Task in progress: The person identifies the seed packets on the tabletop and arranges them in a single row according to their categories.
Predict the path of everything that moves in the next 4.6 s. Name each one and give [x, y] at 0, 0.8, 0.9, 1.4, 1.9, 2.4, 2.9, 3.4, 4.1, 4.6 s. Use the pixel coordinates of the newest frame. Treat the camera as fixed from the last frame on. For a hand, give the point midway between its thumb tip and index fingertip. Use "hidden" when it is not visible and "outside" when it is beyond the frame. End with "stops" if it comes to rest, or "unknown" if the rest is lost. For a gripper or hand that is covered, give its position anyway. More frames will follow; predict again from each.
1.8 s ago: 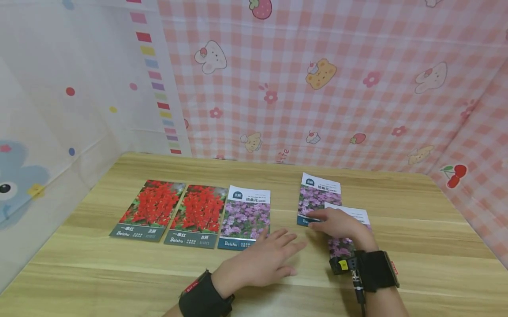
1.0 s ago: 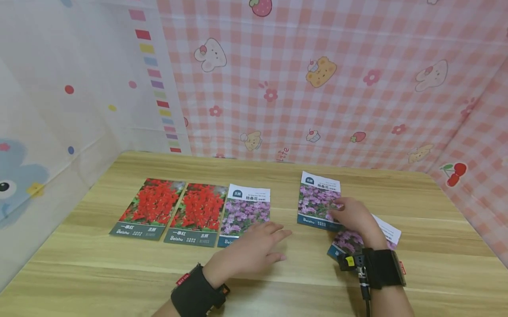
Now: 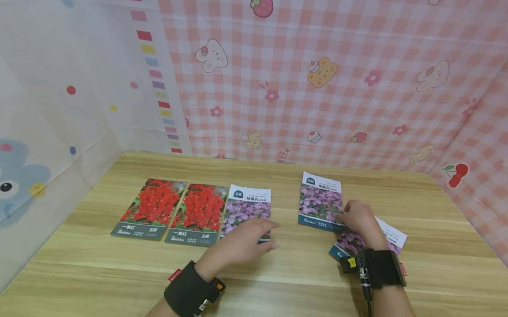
purple flower seed packet: [321, 202] [321, 201] [321, 201] [321, 201] [321, 200] [325, 192] [329, 186] [319, 182] [304, 191] [305, 198]
right hand: [336, 213] [327, 217] [327, 217] [332, 216] [338, 217] [340, 211] [341, 206] [335, 201] [325, 206] [326, 212]

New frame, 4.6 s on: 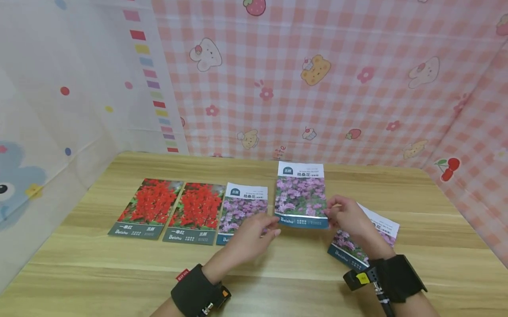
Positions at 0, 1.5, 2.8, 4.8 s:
purple flower seed packet: [301, 195] [295, 216] stops
left hand: [278, 223] [285, 260] [284, 246] [286, 243]
right hand: [321, 208] [308, 224] [355, 218] unknown

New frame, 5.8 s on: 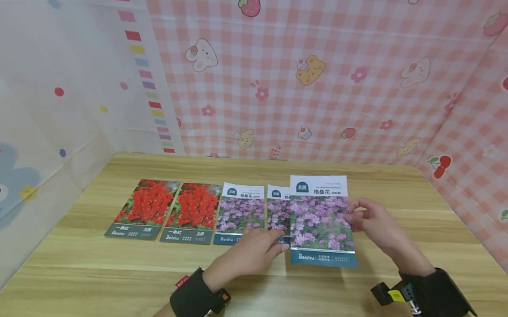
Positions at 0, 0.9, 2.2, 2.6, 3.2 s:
purple flower seed packet: [321, 219] [305, 214] [300, 205] [316, 199] [335, 207]
left hand: [285, 236] [276, 234] [273, 228] [279, 225] [290, 247]
right hand: [341, 212] [325, 212] [321, 227] [335, 221] [356, 220]

